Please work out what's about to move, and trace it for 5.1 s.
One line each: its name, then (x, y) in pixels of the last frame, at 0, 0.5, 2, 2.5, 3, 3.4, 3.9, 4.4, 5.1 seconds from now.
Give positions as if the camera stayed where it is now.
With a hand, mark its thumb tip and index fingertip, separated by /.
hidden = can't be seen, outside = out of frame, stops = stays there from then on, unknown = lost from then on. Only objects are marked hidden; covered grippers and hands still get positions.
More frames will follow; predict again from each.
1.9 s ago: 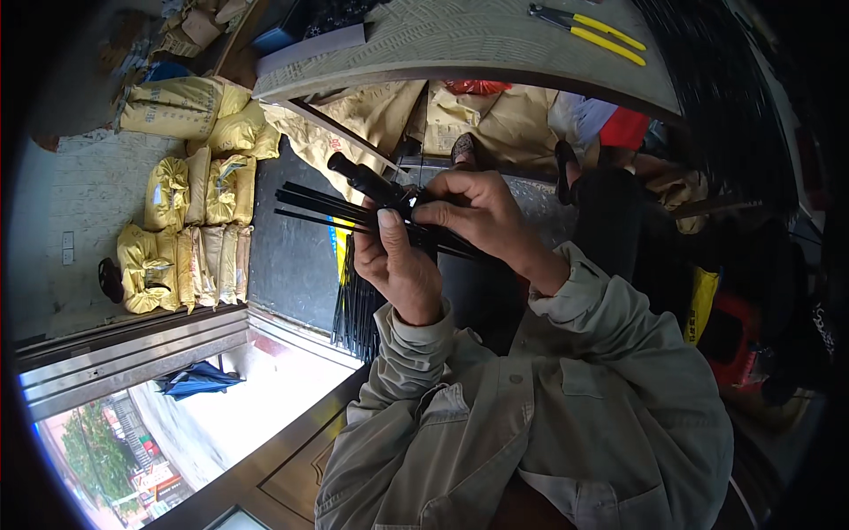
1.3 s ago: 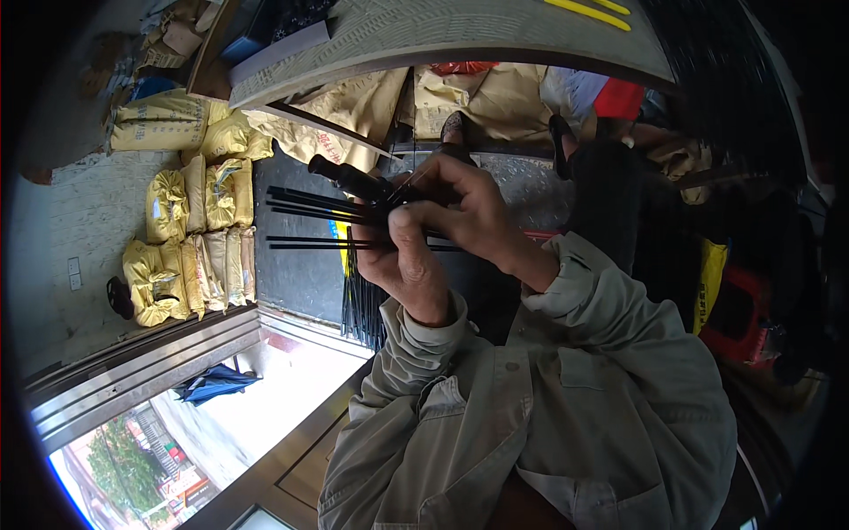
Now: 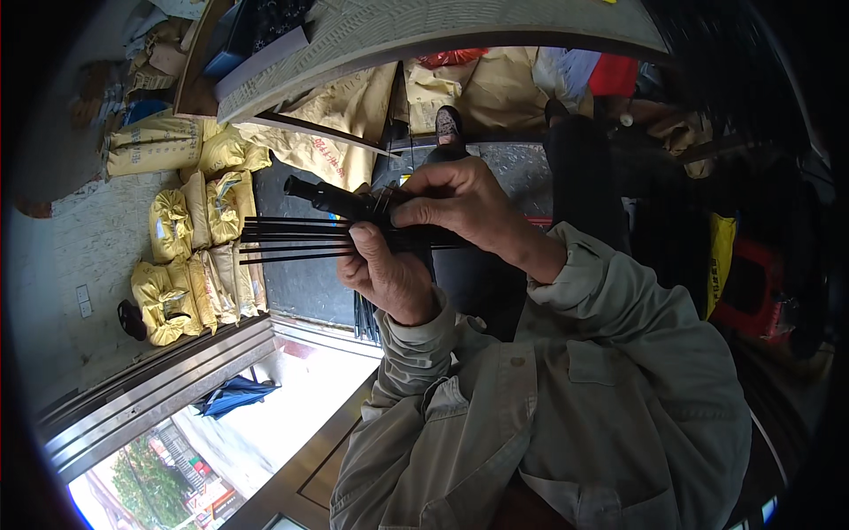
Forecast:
black umbrella rib assembly: (369, 223) (375, 220) (395, 232) (422, 166) (431, 189) (452, 236) (426, 228) (439, 216) (441, 255)
yellow-handled pliers: outside outside outside outside (570, 18) (506, 161) (497, 157) (536, 177) (569, 219)
left hand: (353, 230)/(358, 195) (352, 231)/(365, 192) (417, 259)/(431, 200) (462, 164)/(439, 132) (471, 198)/(457, 186) (481, 241)/(471, 221) (462, 222)/(448, 208) (469, 216)/(454, 195) (510, 300)/(509, 213)
right hand: (396, 221)/(401, 209) (402, 231)/(410, 215) (437, 239)/(411, 181) (534, 24)/(538, 3) (563, 55)/(563, 48) (558, 125)/(546, 107) (529, 134)/(501, 128) (580, 159)/(567, 145) (615, 275)/(571, 207)

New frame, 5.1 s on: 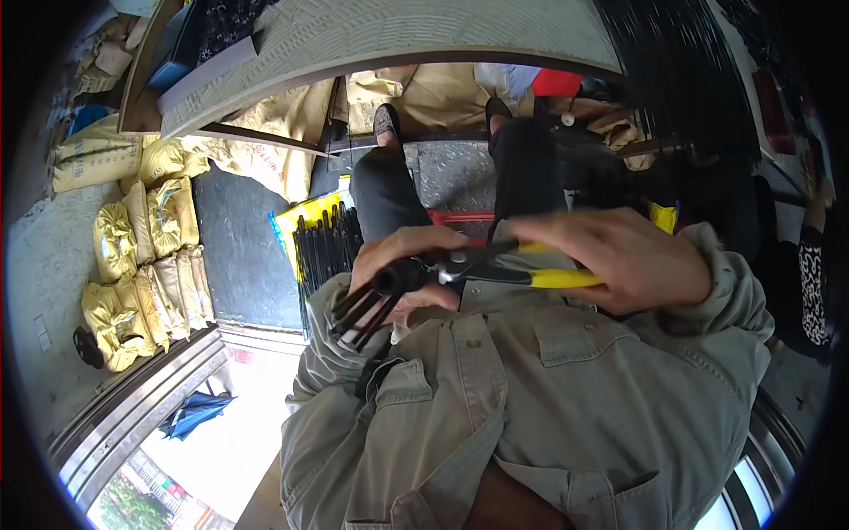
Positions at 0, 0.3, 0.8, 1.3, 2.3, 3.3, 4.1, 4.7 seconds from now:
black umbrella rib assembly: (398, 281) (406, 271) (405, 267) (379, 256) (348, 259) (340, 259) (338, 178) (313, 214)
yellow-handled pliers: (520, 262) (515, 248) (505, 228) (481, 215) (464, 221) (459, 206) (425, 249) (429, 198)
left hand: (464, 316)/(460, 240) (461, 307)/(458, 234) (470, 296)/(449, 222) (443, 270)/(386, 182) (403, 237)/(347, 161) (405, 270)/(392, 207) (297, 196)/(393, 166) (281, 226)/(350, 181)
right hand: (558, 288)/(518, 232) (567, 274)/(525, 229) (543, 239)/(522, 201) (491, 250)/(488, 222) (497, 228)/(480, 191) (512, 200)/(487, 176) (474, 272)/(473, 291) (464, 219)/(468, 196)

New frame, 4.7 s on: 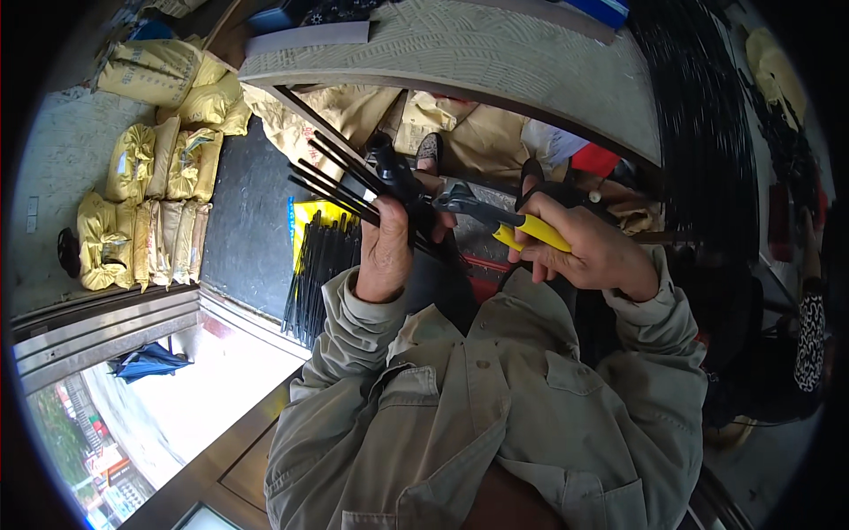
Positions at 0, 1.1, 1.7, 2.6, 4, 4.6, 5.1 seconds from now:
black umbrella rib assembly: (398, 201) (383, 195) (371, 185) (379, 188) (430, 237) (451, 227) (450, 224)
yellow-handled pliers: (507, 223) (559, 30) outside outside (508, 226) (574, 185) (561, 176)
left hand: (374, 199)/(434, 187) (342, 186)/(403, 159) (353, 181)/(406, 172) (364, 185)/(415, 173) (433, 251)/(469, 207) (452, 238)/(476, 196) (455, 243)/(469, 197)
right hand: (523, 250)/(528, 233) (518, 71)/(529, 69) outside outside (497, 222)/(506, 207) (497, 240)/(496, 216) (489, 230)/(486, 212)

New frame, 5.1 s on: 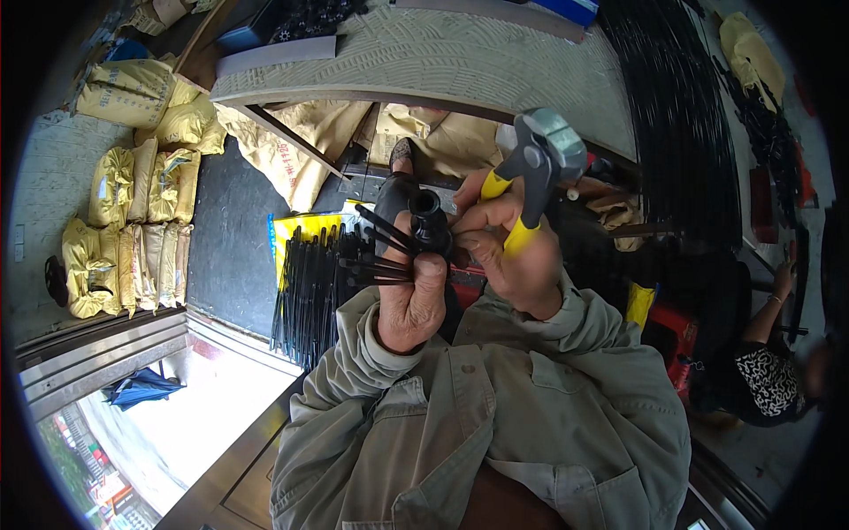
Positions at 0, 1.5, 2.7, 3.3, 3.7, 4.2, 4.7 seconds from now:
black umbrella rib assembly: (422, 238) (382, 252) (389, 215) (457, 199) (442, 219) (480, 209) (408, 174)
yellow-handled pliers: (523, 192) (491, 246) (524, 138) (555, 60) stops
left hand: (427, 259)/(440, 209) (371, 261)/(435, 227) (411, 221)/(427, 205) (333, 190)/(371, 182) (460, 236)/(453, 190) (475, 221)/(473, 197) (419, 192)/(412, 153)
right hand: (461, 242)/(458, 224) (526, 252)/(508, 240) (533, 166)/(536, 149) (518, 205)/(492, 175) (436, 254)/(434, 233) (498, 214)/(482, 169) (441, 167)/(429, 150)

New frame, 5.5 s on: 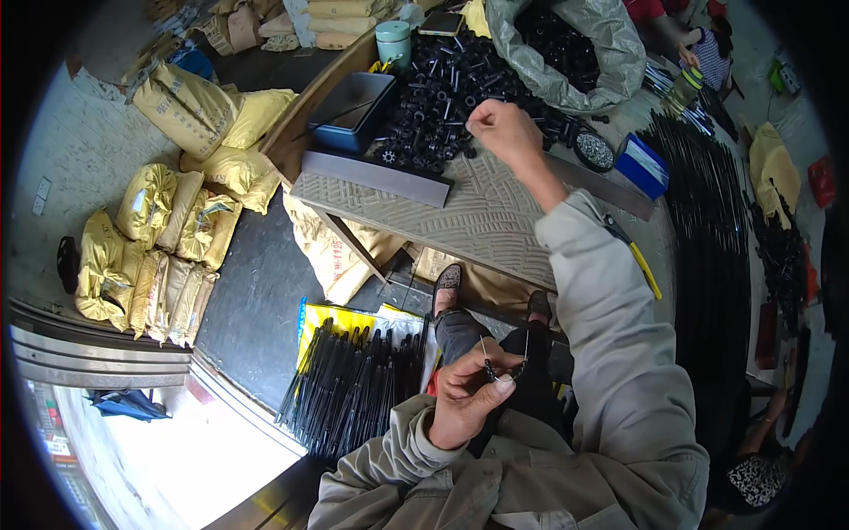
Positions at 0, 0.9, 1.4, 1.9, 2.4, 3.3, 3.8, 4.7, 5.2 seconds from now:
black umbrella rib assembly: (499, 379) (601, 383) (583, 383) (574, 389) (564, 392) (517, 437) (507, 430) (479, 438) (507, 440)
black plastic umbrella top notch: hidden (620, 373) (601, 370) (593, 371) (578, 384) (521, 429) (508, 426) (486, 444) (504, 437)
left hand: (513, 385)/(510, 363) (611, 388)/(606, 363) (598, 386)/(592, 360) (574, 388)/(568, 359) (571, 388)/(559, 347) (512, 444)/(519, 414) (497, 440)/(504, 418) (504, 457)/(495, 422) (515, 462)/(528, 423)
right hand: (473, 128)/(479, 128) (631, 371)/(635, 364) (596, 382)/(609, 358) (598, 377)/(601, 368) (593, 379)/(604, 375) (526, 456)/(537, 423) (514, 437)/(535, 418) (502, 422)/(504, 419) (589, 327)/(596, 314)

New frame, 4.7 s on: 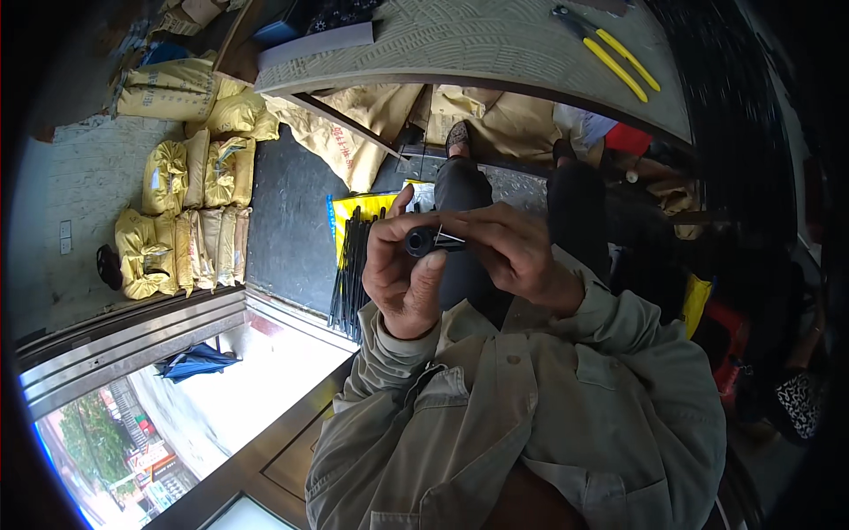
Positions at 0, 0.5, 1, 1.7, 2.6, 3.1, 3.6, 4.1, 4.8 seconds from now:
black umbrella rib assembly: (427, 244) (436, 229) (438, 214) (429, 216) (446, 250) (461, 242) (466, 244) (473, 239) (465, 207)
yellow-handled pliers: (605, 49) (605, 49) (571, 81) (529, 183) (551, 235) (561, 231) (559, 244) (559, 223) (544, 250)
black plastic umbrella top notch: (419, 241) (430, 224) (434, 206) (424, 212) (440, 249) (456, 240) (462, 244) (469, 238) (463, 201)
left hand: (445, 259)/(430, 213) (444, 255)/(471, 211) (414, 228)/(470, 212) (402, 234)/(443, 202) (484, 294)/(478, 199) (496, 280)/(492, 196) (495, 298)/(503, 220) (510, 285)/(506, 211) (437, 212)/(499, 183)
right hand: (473, 236)/(464, 224) (565, 118)/(568, 99) (576, 134)/(566, 142) (554, 159)/(537, 144) (591, 256)/(590, 239) (604, 235)/(594, 212) (597, 276)/(573, 217) (606, 221)/(580, 191) (582, 302)/(573, 310)

